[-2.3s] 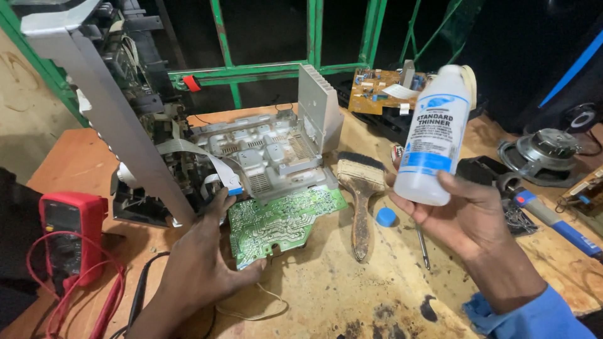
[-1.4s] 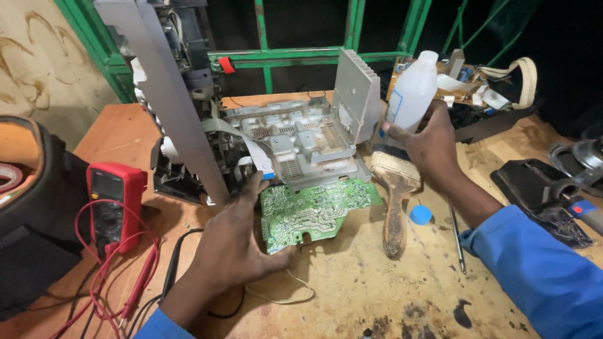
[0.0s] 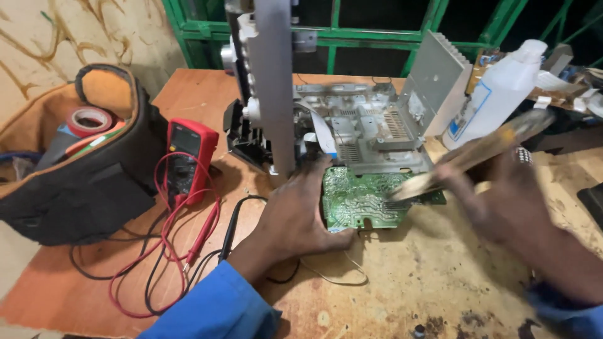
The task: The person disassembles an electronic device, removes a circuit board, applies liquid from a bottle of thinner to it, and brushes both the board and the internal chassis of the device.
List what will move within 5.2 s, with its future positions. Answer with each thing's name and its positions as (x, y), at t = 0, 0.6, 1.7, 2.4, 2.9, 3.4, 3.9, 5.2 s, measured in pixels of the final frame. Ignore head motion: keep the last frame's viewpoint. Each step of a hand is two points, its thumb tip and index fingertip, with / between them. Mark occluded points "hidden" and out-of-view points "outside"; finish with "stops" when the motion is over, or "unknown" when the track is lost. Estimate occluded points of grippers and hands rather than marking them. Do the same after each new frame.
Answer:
wooden-handled paintbrush: (466, 158) (477, 144) (403, 141) (386, 227) (425, 203) (413, 191) (417, 160) (409, 158)
green circuit board: (372, 199) (369, 200) (367, 201) (367, 195) (369, 199) (361, 196) (358, 204) (354, 216)
left hand: (355, 232)/(331, 157) (354, 232)/(332, 160) (357, 238)/(325, 141) (362, 239)/(326, 149) (353, 245)/(326, 151) (352, 237)/(329, 152) (348, 236)/(331, 157) (349, 248)/(329, 159)
right hand: (436, 167)/(466, 149) (451, 145)/(488, 130) (402, 150)/(380, 150) (358, 236)/(358, 226) (396, 213)/(393, 226) (388, 192)/(389, 197) (391, 164)/(398, 180) (370, 166)/(377, 187)

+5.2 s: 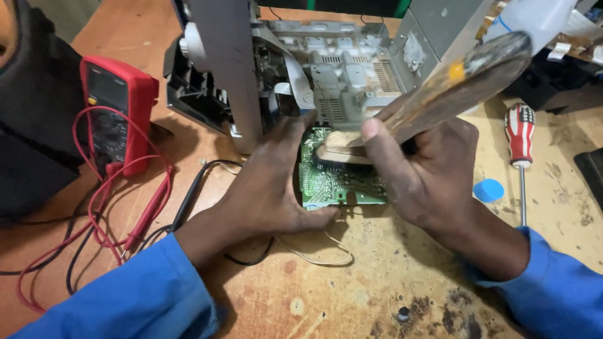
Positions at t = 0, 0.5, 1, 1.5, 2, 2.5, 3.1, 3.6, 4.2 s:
wooden-handled paintbrush: (419, 108) (429, 97) (427, 94) (486, 111) (498, 116) (485, 99) (357, 96) (394, 103) (362, 141)
green circuit board: (347, 179) (354, 175) (353, 175) (361, 167) (364, 164) (360, 164) (344, 175) (352, 169) (337, 175)
left hand: (341, 214)/(319, 110) (339, 217)/(318, 115) (339, 216)/(318, 116) (337, 212)/(320, 114) (339, 207)/(325, 110) (340, 210)/(322, 109) (335, 212)/(308, 94) (338, 219)/(306, 99) (342, 217)/(301, 95)
right hand: (372, 118)/(378, 145) (383, 111)/(396, 139) (397, 94)/(393, 126) (477, 81)/(471, 73) (491, 96)/(497, 124) (460, 92)/(477, 127) (327, 97)/(364, 118) (364, 132)/(361, 129) (333, 155)/(328, 129)

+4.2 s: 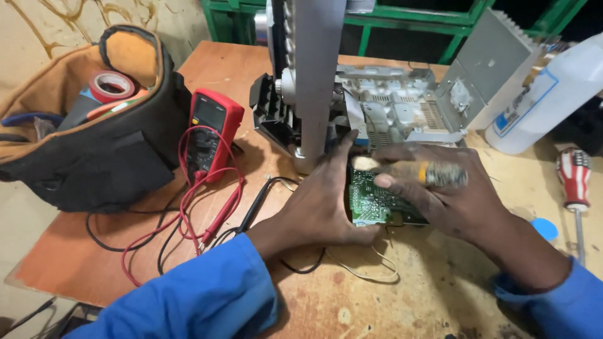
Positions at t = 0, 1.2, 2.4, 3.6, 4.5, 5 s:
wooden-handled paintbrush: (407, 171) (433, 184) (548, 161) (442, 133) (432, 155) (444, 131)
green circuit board: (382, 200) (403, 173) (417, 202) (392, 208) (388, 216) (405, 200)
left hand: (384, 236)/(354, 131) (379, 240)/(368, 133) (384, 246)/(372, 141) (382, 246)/(366, 133) (380, 244)/(360, 137) (383, 243)/(365, 136)
right hand: (382, 180)/(377, 159) (383, 203)/(375, 199) (499, 170)/(516, 185) (401, 153)/(433, 187) (396, 182)/(382, 176) (406, 151)/(411, 149)

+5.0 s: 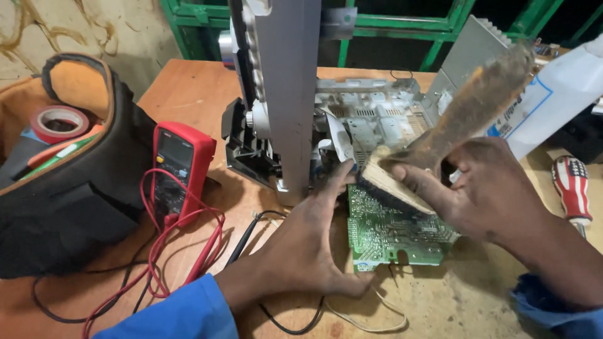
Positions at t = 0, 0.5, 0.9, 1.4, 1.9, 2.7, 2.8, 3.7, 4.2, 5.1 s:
wooden-handled paintbrush: (433, 146) (427, 169) (435, 163) (401, 199) (419, 170) (421, 165) (425, 161) (436, 193) (594, 172) (500, 181)
green circuit board: (398, 229) (394, 241) (395, 239) (418, 228) (393, 250) (394, 249) (397, 245) (366, 256) (414, 233) (399, 222)
left hand: (377, 281)/(348, 156) (372, 288)/(348, 163) (374, 288)/(345, 164) (367, 289)/(349, 166) (374, 287)/(351, 163) (378, 286)/(356, 167) (378, 291)/(354, 168) (372, 290)/(352, 171) (364, 292)/(351, 167) (360, 280)/(324, 173)
right hand: (394, 172)/(398, 165) (393, 208)/(381, 197) (400, 203)/(392, 193) (376, 243)/(359, 232) (388, 201)/(378, 195) (388, 192)/(396, 196) (389, 187)/(398, 190) (391, 219)/(391, 223) (532, 177)/(543, 165) (495, 188)/(495, 158)

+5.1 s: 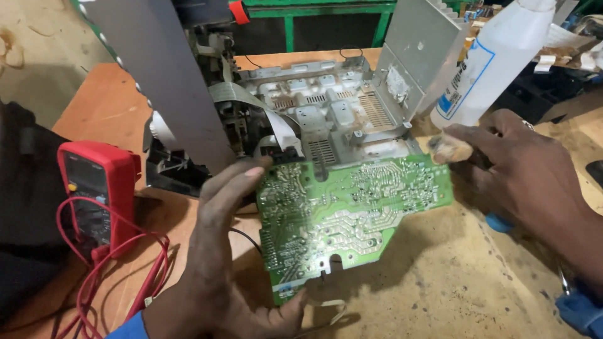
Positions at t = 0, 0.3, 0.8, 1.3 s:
wooden-handled paintbrush: (457, 151) (475, 164) (451, 158) (459, 151)
green circuit board: (344, 215) (332, 206) (384, 233) (388, 236)
left hand: (310, 284)/(256, 173) (303, 270)/(239, 173) outside/(265, 196) (238, 299)/(276, 190)
right hand: (453, 159)/(451, 128) (494, 191)/(456, 128) (461, 189)/(456, 151) (466, 242)/(446, 170)

